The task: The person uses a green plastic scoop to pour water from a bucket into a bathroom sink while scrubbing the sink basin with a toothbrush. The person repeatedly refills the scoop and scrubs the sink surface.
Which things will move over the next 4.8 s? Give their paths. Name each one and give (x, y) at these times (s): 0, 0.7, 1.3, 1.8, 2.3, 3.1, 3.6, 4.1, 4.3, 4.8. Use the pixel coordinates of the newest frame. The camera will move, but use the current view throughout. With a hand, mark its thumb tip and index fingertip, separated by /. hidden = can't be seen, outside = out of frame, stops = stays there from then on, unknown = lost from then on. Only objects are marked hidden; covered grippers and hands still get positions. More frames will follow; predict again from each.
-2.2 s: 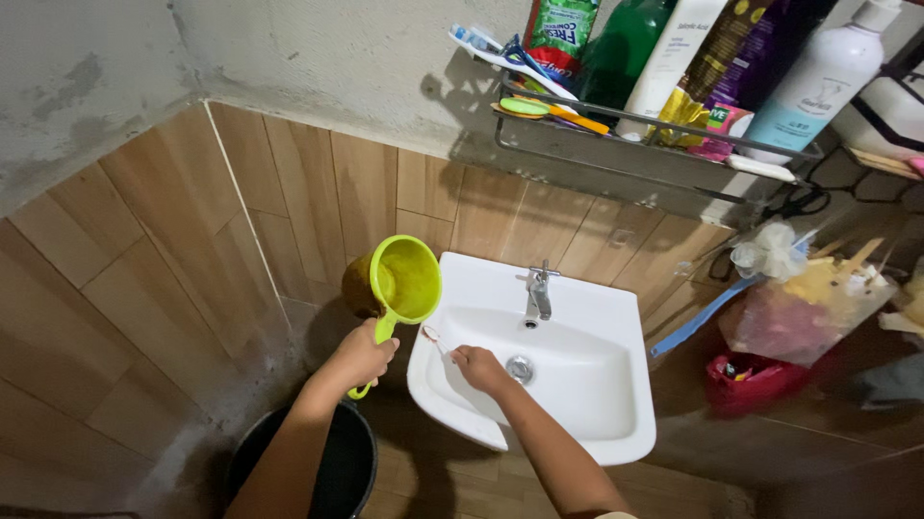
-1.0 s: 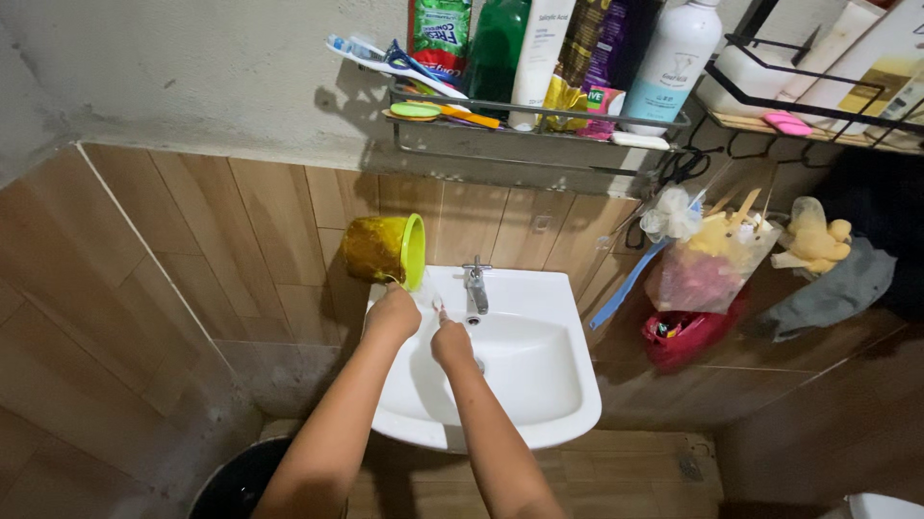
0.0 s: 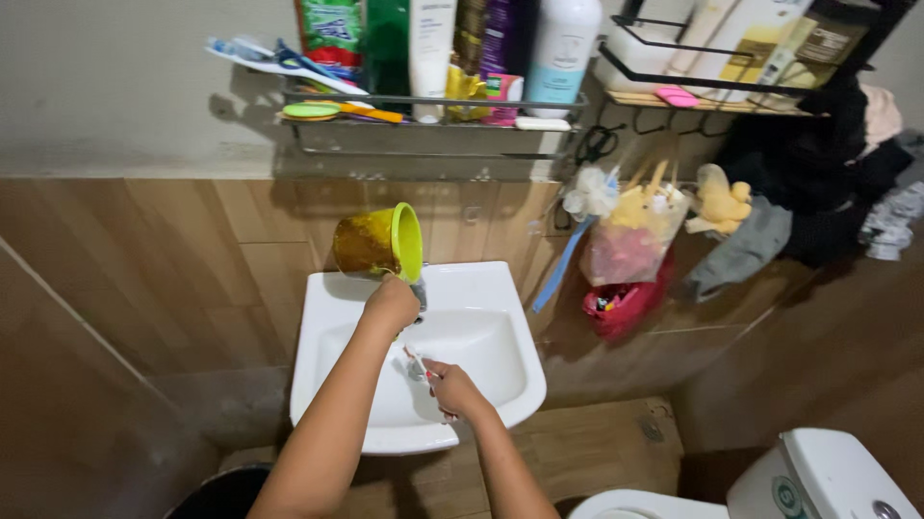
green plastic scoop: (384, 245) (411, 242) (426, 242) (268, 296) (167, 416) (200, 515) outside outside outside (219, 509)
red and white toothbrush: (429, 378) (454, 385) (466, 383) (388, 384) (353, 360) (280, 402) (338, 432) (359, 441) (354, 444) (319, 464)
left hand: (404, 298)/(393, 287) (440, 294)/(424, 285) (436, 295)/(419, 278) (289, 347)/(289, 361) (174, 469)/(192, 457) outside outside outside outside outside
right hand: (432, 379)/(422, 363) (460, 389)/(445, 368) (467, 379)/(457, 361) (388, 384)/(380, 380) (352, 370)/(352, 354) (277, 419)/(279, 401) (343, 447)/(346, 428) (365, 458)/(368, 441) (357, 457)/(359, 444) (328, 473)/(322, 459)

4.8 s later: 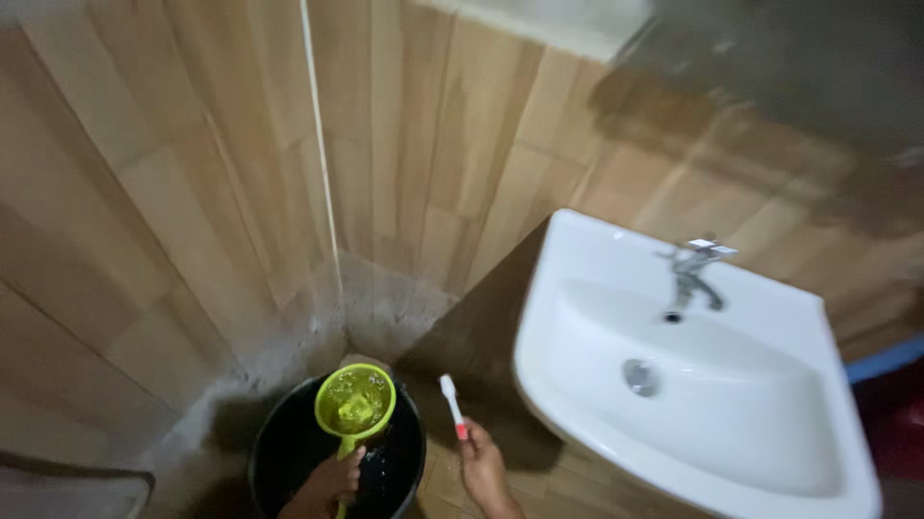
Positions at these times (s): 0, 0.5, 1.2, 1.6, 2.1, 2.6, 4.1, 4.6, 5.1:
green plastic scoop: (354, 408) (413, 325) (567, 329) (563, 325) (528, 323) (540, 325) (513, 322) (508, 323) (498, 319)
red and white toothbrush: (459, 421) (547, 376) (540, 400) (592, 381) (601, 390) (588, 397) (583, 370) (550, 350) (537, 341)
left hand: (367, 445)/(360, 458) (397, 402)/(393, 403) (540, 422)/(541, 410) (543, 406)/(542, 403) (517, 411)/(518, 402) (532, 415)/(530, 407) (505, 406)/(502, 402) (503, 400)/(499, 398) (497, 398)/(493, 394)
right hand: (465, 437)/(463, 418) (547, 392)/(534, 390) (561, 347)/(555, 348) (588, 372)/(582, 395) (593, 407)/(592, 413) (591, 410)/(593, 418) (595, 382)/(598, 389) (567, 334)/(574, 330) (552, 322)/(557, 317)

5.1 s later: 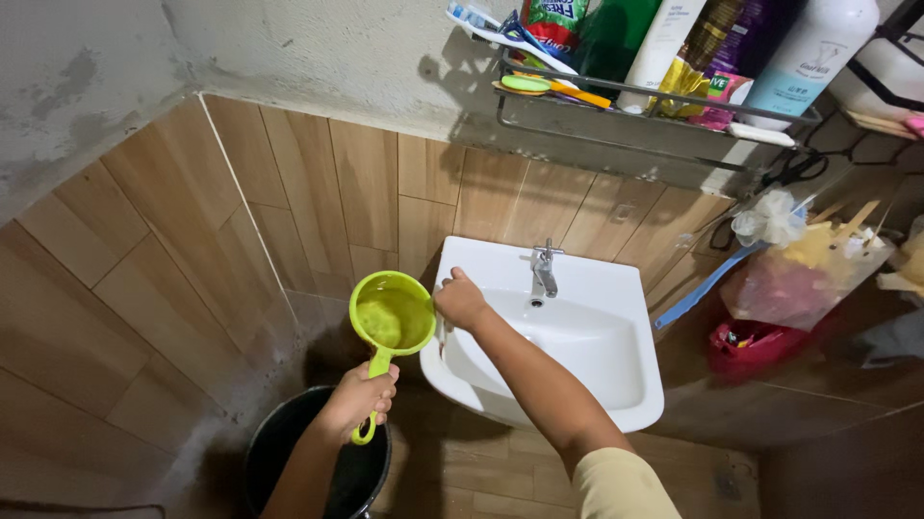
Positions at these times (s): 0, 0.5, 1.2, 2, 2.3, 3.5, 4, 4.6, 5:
green plastic scoop: (390, 323) (392, 319) (401, 317) (419, 306) (424, 317) (448, 336) (495, 349) (586, 356) (626, 356)
red and white toothbrush: (442, 329) (444, 324) (482, 333) (459, 316) (459, 330) (459, 403) (565, 415) (622, 428) (659, 416)
left hand: (395, 373)/(395, 371) (397, 370)/(396, 370) (402, 373)/(402, 372) (419, 362)/(418, 361) (419, 372)/(418, 371) (432, 390)/(434, 390) (476, 400)/(473, 400) (569, 407)/(558, 409) (603, 408)/(597, 406)
right hand: (450, 313)/(453, 309) (452, 315)/(455, 310) (479, 336)/(499, 340) (448, 321)/(452, 320) (453, 337)/(452, 328) (480, 443)/(462, 397) (571, 436)/(567, 422) (634, 454)/(628, 424) (664, 447)/(660, 415)

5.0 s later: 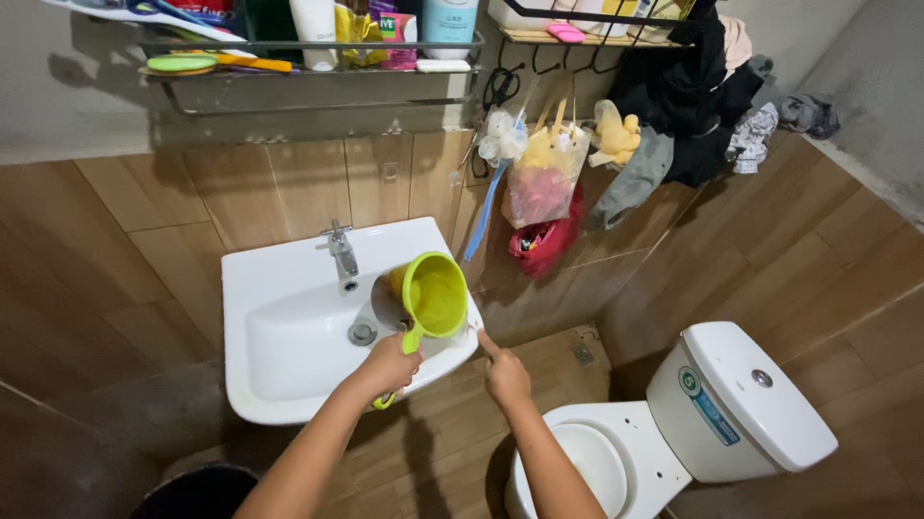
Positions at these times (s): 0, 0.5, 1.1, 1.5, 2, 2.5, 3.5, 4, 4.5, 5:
green plastic scoop: (426, 300) (434, 274) (421, 256) (403, 270) (345, 272) (295, 285) (278, 276) (317, 216) (329, 205) (335, 206)
red and white toothbrush: (479, 336) (479, 308) (468, 286) (463, 272) (432, 235) (419, 233) (365, 247) (431, 246) (401, 263) (403, 258)
left hand: (423, 354)/(420, 354) (436, 324)/(430, 320) (424, 305)/(418, 308) (402, 322)/(393, 328) (347, 331)/(344, 335) (298, 351)/(306, 348) (298, 328)/(294, 336) (334, 265)/(330, 273) (361, 245)/(360, 249) (365, 248)/(365, 252)
right hand: (491, 359)/(480, 335) (488, 324)/(480, 306) (477, 297)/(466, 284) (474, 284)/(466, 271) (426, 255)/(429, 241) (428, 254)/(415, 230) (374, 262)/(365, 246) (437, 250)/(440, 253) (411, 284)/(400, 258) (412, 268)/(406, 255)

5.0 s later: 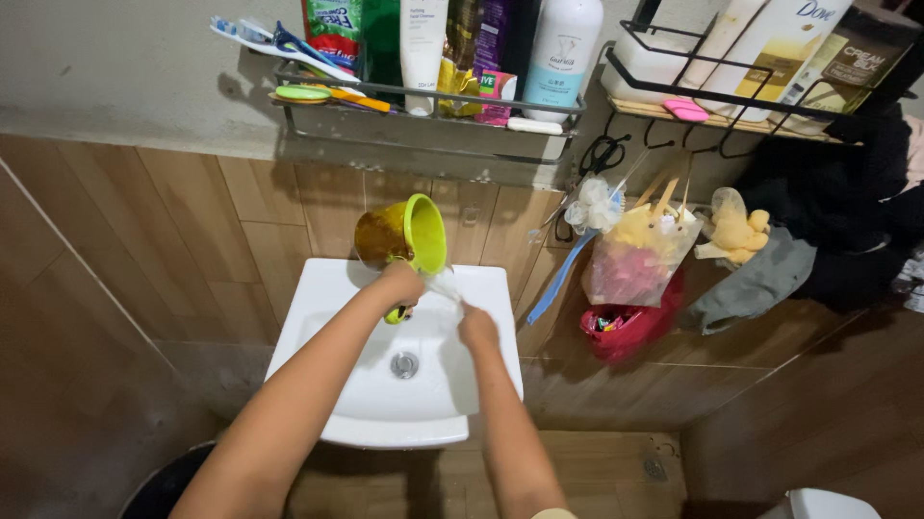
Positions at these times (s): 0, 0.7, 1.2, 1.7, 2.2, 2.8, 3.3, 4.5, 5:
green plastic scoop: (406, 239) (383, 272) (346, 300) (317, 317) (295, 322) (300, 321) (297, 317) (325, 317) (331, 324)
red and white toothbrush: (461, 301) (510, 340) (481, 362) (477, 365) (473, 368) (480, 375) (498, 382) (499, 399) (504, 354)
left hand: (423, 285)/(422, 288) (388, 321)/(388, 322) (349, 358)/(356, 353) (312, 378)/(325, 370) (290, 381)/(302, 372) (291, 379)/(304, 371) (291, 375)/(304, 367) (313, 376)/(325, 368) (317, 384)/(330, 378)
right hand: (466, 314)/(464, 299) (523, 348)/(523, 346) (496, 363)/(499, 367) (482, 375)/(484, 379) (486, 364)/(487, 365) (493, 362)/(497, 362) (501, 372)/(509, 372) (507, 395)/(499, 402) (516, 349)/(521, 352)

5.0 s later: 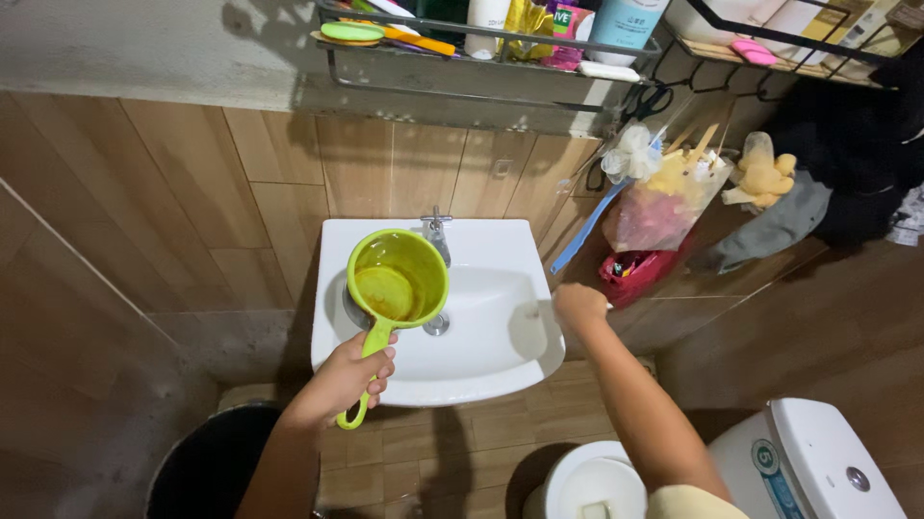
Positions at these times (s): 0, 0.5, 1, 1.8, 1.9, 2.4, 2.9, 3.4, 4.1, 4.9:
green plastic scoop: (396, 288) (385, 288) (389, 291) (374, 293) (374, 292) (369, 291) (373, 289) (326, 283) (342, 287) (502, 278)
red and white toothbrush: (549, 306) (544, 310) (521, 304) (481, 325) (463, 338) (447, 322) (455, 332) (420, 323) (376, 346) (504, 344)
left hand: (393, 353)/(399, 344) (384, 354)/(391, 345) (388, 354)/(393, 347) (373, 356)/(379, 346) (373, 355)/(379, 346) (370, 354)/(376, 343) (372, 351)/(377, 341) (339, 352)/(330, 341) (348, 366)/(332, 343) (480, 350)/(472, 323)
right hand: (562, 300)/(565, 303) (554, 297)/(555, 296) (535, 304)/(537, 304) (493, 327)/(495, 329) (480, 335)/(484, 339) (459, 329)/(454, 331) (466, 338)/(469, 341) (428, 326)/(428, 327) (361, 312)/(361, 319) (478, 317)/(484, 330)

